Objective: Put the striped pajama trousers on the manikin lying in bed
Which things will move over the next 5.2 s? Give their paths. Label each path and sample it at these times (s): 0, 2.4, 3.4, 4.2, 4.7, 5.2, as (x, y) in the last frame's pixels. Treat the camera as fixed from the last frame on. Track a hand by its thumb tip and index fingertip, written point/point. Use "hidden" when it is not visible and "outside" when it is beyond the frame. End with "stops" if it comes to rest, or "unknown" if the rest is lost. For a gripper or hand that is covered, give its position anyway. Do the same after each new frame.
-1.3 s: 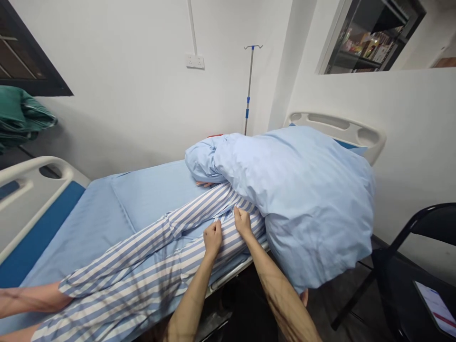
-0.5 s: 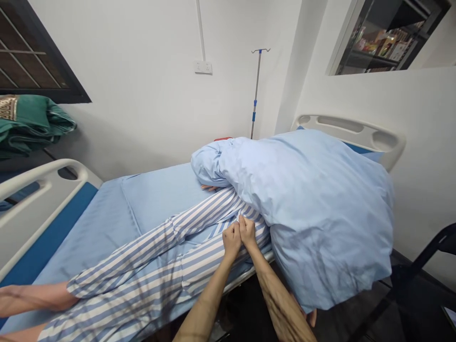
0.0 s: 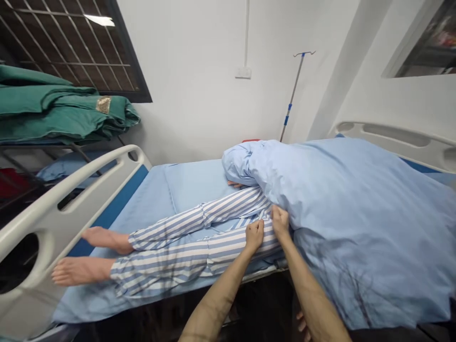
left hand: (262, 220)/(261, 233) (122, 246)/(128, 259) (141, 252)/(144, 261) (145, 250)/(148, 255) (145, 249)/(148, 255) (152, 243)/(153, 254)
right hand: (274, 205)/(274, 217) (136, 245)/(141, 259) (144, 259)/(151, 262) (146, 257)/(151, 262) (168, 241)/(173, 249) (172, 245)/(176, 251)

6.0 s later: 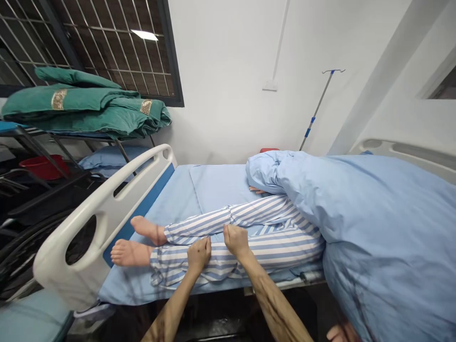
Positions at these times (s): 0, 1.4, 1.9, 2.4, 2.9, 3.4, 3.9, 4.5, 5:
left hand: (209, 239)/(208, 246) (226, 243)/(226, 250) unknown
right hand: (225, 228)/(225, 235) (238, 234)/(239, 239) (245, 238)/(245, 242) (253, 230)/(249, 239) (264, 220)/(264, 227) (263, 232)/(263, 237) (264, 229)/(264, 234) (284, 224)/(283, 230) (286, 225)/(284, 233)

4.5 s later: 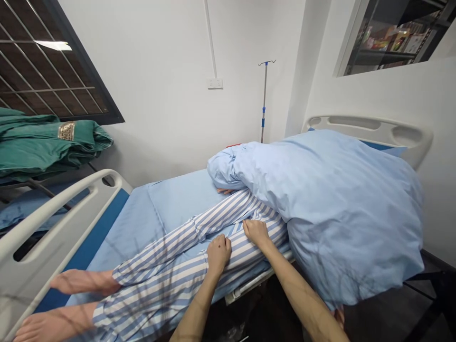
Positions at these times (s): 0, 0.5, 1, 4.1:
manikin leg in striped pajamas: (182, 237) (182, 237) (182, 237) (203, 185)
left hand: (225, 239)/(226, 244) (239, 228)/(239, 233) (240, 231)/(240, 235) (70, 109)/(71, 110)
right hand: (245, 220)/(247, 226) (248, 221)/(249, 228) (254, 214)/(256, 221) (120, 118)/(128, 112)

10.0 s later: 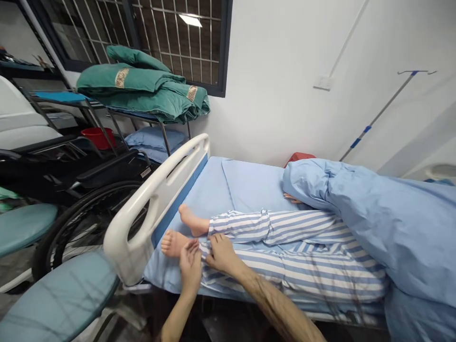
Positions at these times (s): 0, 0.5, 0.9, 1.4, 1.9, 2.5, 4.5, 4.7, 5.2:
manikin leg in striped pajamas: (267, 267) (274, 271) (307, 233) (377, 195) (292, 260) (274, 271) (279, 274) (310, 266) (397, 212)
left hand: (198, 248)/(193, 244) (196, 262)/(191, 257) (270, 179)/(264, 145) unknown
right hand: (208, 256)/(207, 241) (204, 267)/(207, 247) (266, 187)/(268, 170) outside/(437, 122) (217, 240)/(219, 217) (211, 261)/(209, 246) (208, 267)/(209, 247) (223, 241)/(227, 220) outside/(406, 120)

